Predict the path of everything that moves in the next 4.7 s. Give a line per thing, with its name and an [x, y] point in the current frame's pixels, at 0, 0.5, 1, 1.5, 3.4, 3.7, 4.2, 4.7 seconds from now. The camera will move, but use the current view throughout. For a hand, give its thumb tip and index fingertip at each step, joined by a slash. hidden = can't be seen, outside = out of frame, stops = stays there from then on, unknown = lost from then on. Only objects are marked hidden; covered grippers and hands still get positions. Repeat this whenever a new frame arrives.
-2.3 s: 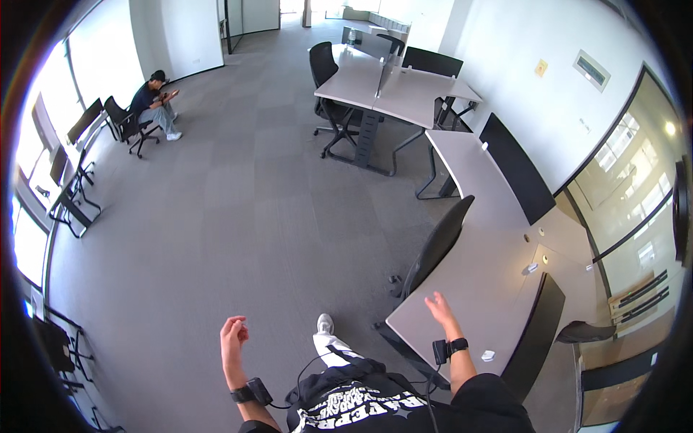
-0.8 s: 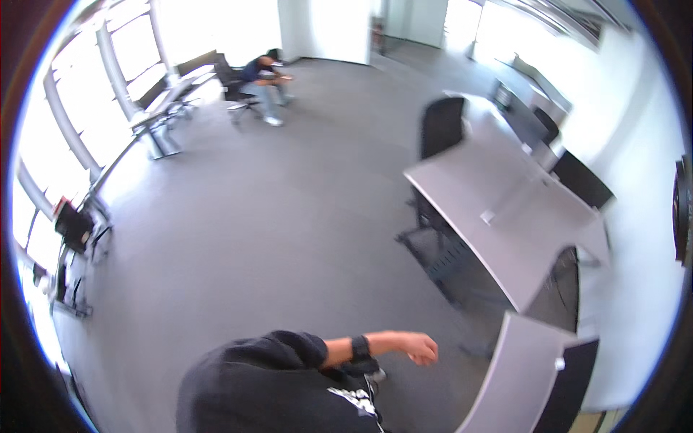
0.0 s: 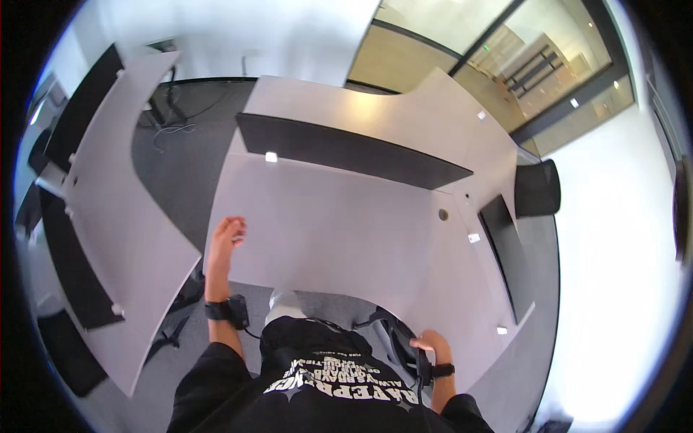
black desk divider panel: [352, 152] [349, 159] [343, 165] [354, 166] outside outside outside [493, 430]
left hand: [237, 221]/[243, 221] [230, 114]/[231, 122] [224, 127]/[228, 133] [207, 130]/[209, 133] [405, 327]/[406, 325] [482, 369]/[476, 368] [512, 351]/[505, 353] [523, 361]/[517, 361]
right hand: [410, 344]/[423, 346] [451, 236]/[449, 235] [463, 173]/[456, 176] [475, 182]/[470, 185] outside outside outside outside

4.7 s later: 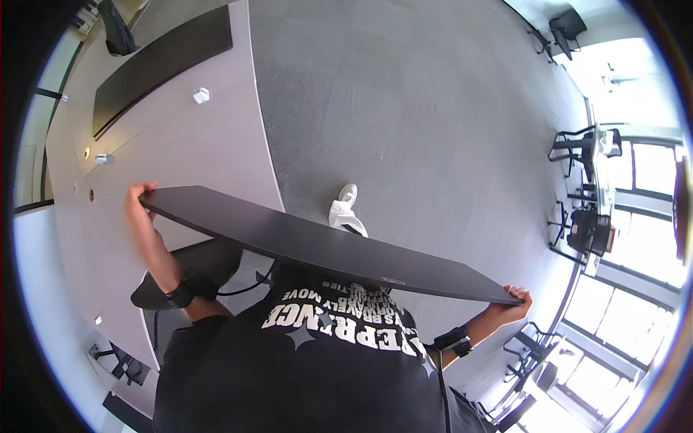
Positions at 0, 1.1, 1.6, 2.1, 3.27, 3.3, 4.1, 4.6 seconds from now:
black desk divider panel: [330, 249] outside outside outside outside outside outside [118, 63]
left hand: [137, 188]/[148, 187] [167, 24]/[173, 25] outside [144, 13]/[165, 13] outside/[351, 4] outside/[359, 4] outside [259, 32]/[269, 26]
right hand: [529, 293]/[521, 300] [503, 13]/[500, 18] outside outside outside [117, 0]/[116, 0] [84, 92]/[86, 98] [82, 150]/[83, 157]

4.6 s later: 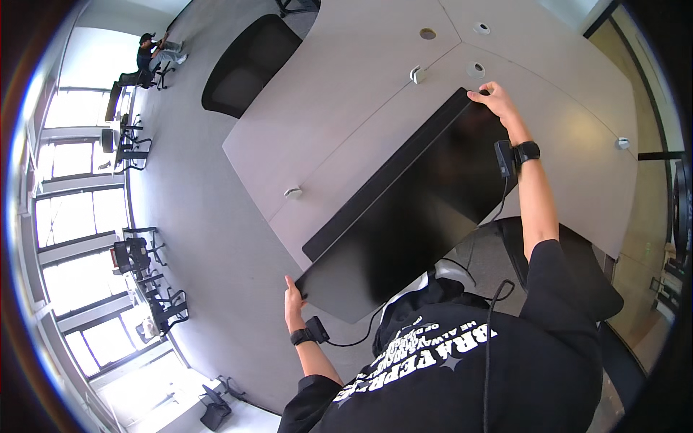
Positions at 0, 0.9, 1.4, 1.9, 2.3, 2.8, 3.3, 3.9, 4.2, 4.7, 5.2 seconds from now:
black desk divider panel: [406, 216] [416, 196] [419, 198] [403, 210] [386, 218] [386, 218] [386, 218] [386, 218] [386, 218] hidden hidden
left hand: [287, 275]/[304, 288] [312, 265]/[314, 272] [314, 266]/[316, 268] [332, 284]/[332, 278] [324, 320]/[328, 315] [303, 366]/[304, 362] [238, 333]/[240, 330] [191, 261]/[193, 264] [164, 172]/[167, 178] [160, 107]/[159, 111] [167, 46]/[167, 50]
right hand: [469, 94]/[482, 89] [471, 98]/[479, 97] [480, 115]/[482, 97] [430, 188]/[418, 167] [378, 259]/[369, 245] [340, 253]/[342, 239] [283, 226]/[287, 217] [206, 184]/[211, 179] [195, 136]/[199, 134] [182, 64]/[185, 64] [187, 22]/[192, 22]

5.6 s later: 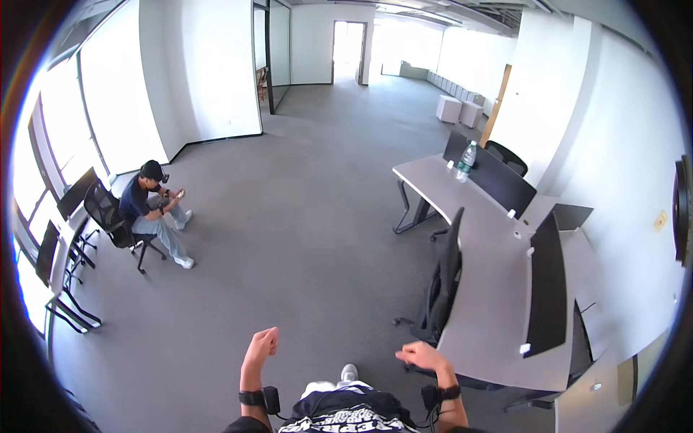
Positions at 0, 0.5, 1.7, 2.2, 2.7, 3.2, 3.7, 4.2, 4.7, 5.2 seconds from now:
left hand: [274, 329]/[272, 343] [242, 237]/[243, 245] [275, 110]/[275, 112] [289, 93]/[288, 94] [270, 94]/[271, 95] [281, 75]/[281, 77] [266, 77]/[267, 78] [250, 69]/[250, 70] [227, 88]/[229, 88] [213, 79]/[214, 79]
right hand: [397, 355]/[408, 361] [338, 222]/[346, 227] [322, 111]/[322, 113] [332, 99]/[331, 101] [306, 84]/[306, 86] [310, 81]/[310, 83] [279, 72]/[279, 74] [260, 74]/[259, 76] [242, 74]/[242, 76] [227, 76]/[227, 77]

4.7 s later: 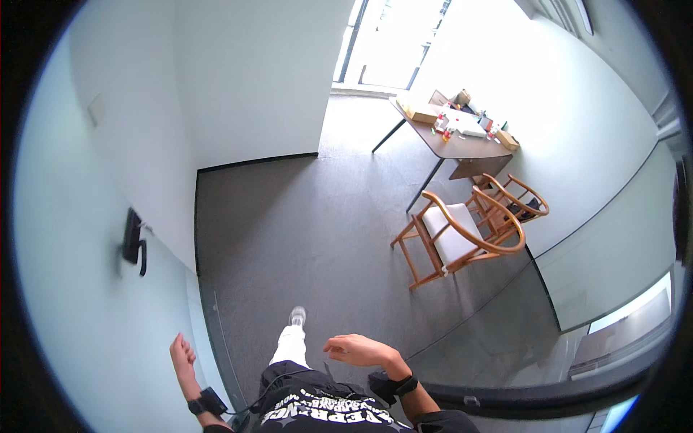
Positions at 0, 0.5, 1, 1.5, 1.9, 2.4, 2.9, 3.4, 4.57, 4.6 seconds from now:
left hand: [179, 334]/[181, 345] [295, 148]/[292, 155] [313, 98]/[311, 102] [349, 70]/[348, 72] [359, 59]/[358, 60] [345, 52]/[344, 53] [389, 51]/[386, 52] [409, 60]/[407, 60] [463, 80]/[461, 80] [463, 80]/[462, 80]
right hand: [331, 355]/[327, 350] [356, 199]/[354, 200] [381, 120]/[379, 121] [385, 87]/[383, 88] [390, 77]/[388, 79] [389, 67]/[387, 68] [405, 70]/[404, 72] [432, 79]/[432, 81] [473, 124]/[477, 128] [474, 124]/[477, 128]

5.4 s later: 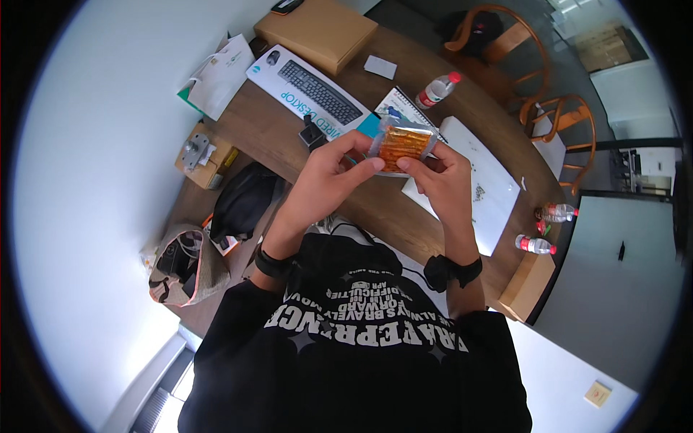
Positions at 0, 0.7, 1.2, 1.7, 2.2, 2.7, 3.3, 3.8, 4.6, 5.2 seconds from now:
orange and purple snack packet: [403, 148] [386, 180] [390, 198] [386, 196] [388, 226] [356, 265] [352, 297] outside outside [330, 384]
left hand: [375, 165]/[375, 157] [366, 178]/[344, 181] [377, 198]/[354, 195] [374, 192]/[358, 191] [377, 207]/[394, 180] [363, 236]/[376, 209] [321, 240]/[303, 237] [357, 411]/[328, 375] [376, 428]/[348, 397] [328, 430]/[309, 373]
right hand: [400, 160]/[404, 147] [386, 187]/[388, 162] [390, 200]/[390, 166] [400, 198]/[398, 170] [399, 221]/[398, 184] [382, 239]/[395, 233] [382, 272]/[399, 267] [423, 381]/[410, 377] [387, 383]/[391, 396] [392, 364]/[388, 377]

